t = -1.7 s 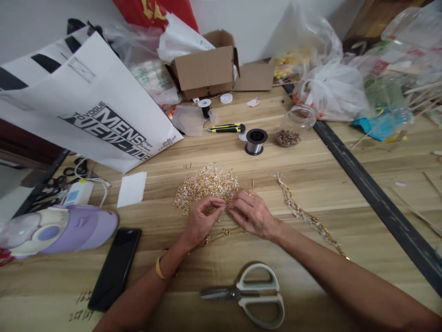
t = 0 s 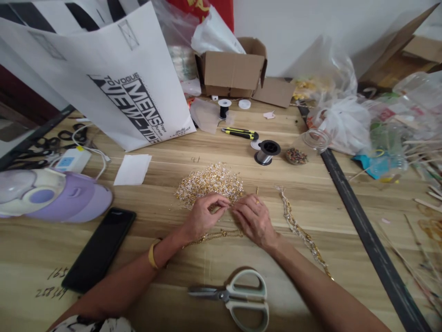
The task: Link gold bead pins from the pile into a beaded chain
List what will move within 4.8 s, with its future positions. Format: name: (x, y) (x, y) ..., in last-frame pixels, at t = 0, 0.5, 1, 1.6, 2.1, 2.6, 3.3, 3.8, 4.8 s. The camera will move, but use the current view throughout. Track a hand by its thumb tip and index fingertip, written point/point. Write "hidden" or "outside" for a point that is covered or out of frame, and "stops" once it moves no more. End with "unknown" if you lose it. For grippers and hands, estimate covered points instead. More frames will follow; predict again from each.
short piece of linked gold bead pins: (231, 207) (257, 191) (253, 191) (247, 194) stops
left hand: (225, 206)/(231, 206) (222, 201)/(225, 201) (226, 204)/(229, 208) (223, 207)/(221, 211) (219, 205)/(219, 208) (218, 207)/(216, 212) (222, 206)/(222, 209) (222, 206)/(222, 209) (225, 210)/(230, 204)
right hand: (236, 213)/(230, 212) (261, 190)/(259, 193) (256, 192)/(254, 195) (250, 197)/(248, 199) stops

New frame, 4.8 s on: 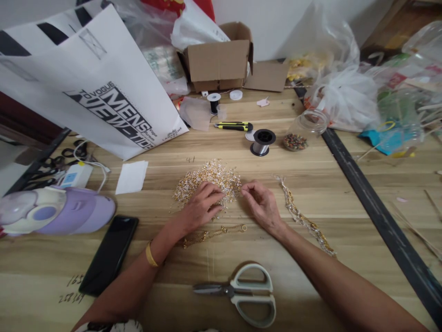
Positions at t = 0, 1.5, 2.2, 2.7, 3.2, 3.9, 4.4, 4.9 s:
left hand: (223, 207)/(227, 200) (223, 204)/(228, 202) (217, 206)/(225, 204) (221, 204)/(224, 205) (225, 198)/(226, 201) (229, 198)/(224, 203) (227, 198)/(225, 203) (230, 204)/(231, 206)

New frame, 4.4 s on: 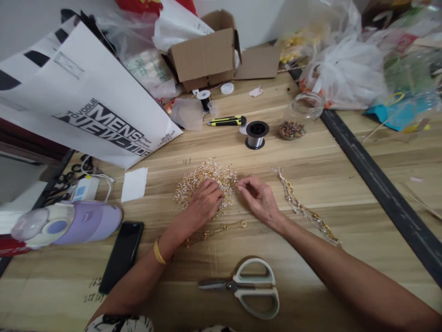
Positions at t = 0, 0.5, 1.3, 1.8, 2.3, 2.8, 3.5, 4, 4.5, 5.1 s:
left hand: (223, 197)/(222, 202) (227, 203)/(228, 204) (223, 215)/(228, 214) (221, 193)/(222, 197) (226, 189)/(228, 192) (227, 188)/(226, 195) (231, 189)/(227, 196) (232, 191)/(230, 197) (226, 200)/(229, 201) (227, 207)/(232, 205)

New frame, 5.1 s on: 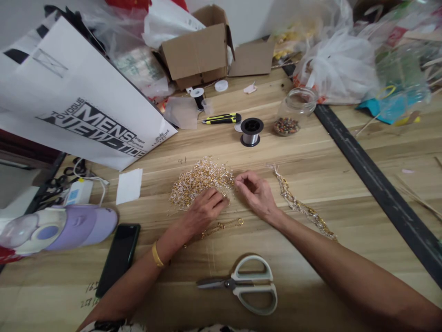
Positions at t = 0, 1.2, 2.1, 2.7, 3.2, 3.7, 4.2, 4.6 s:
short piece of linked gold bead pins: (234, 181) (224, 194) stops
gold bead pin: (227, 200) (221, 193) stops
left hand: (223, 206)/(228, 203) (222, 197)/(222, 195) stops
right hand: (237, 183)/(236, 185) (227, 199)/(224, 200) (226, 199)/(226, 202) stops

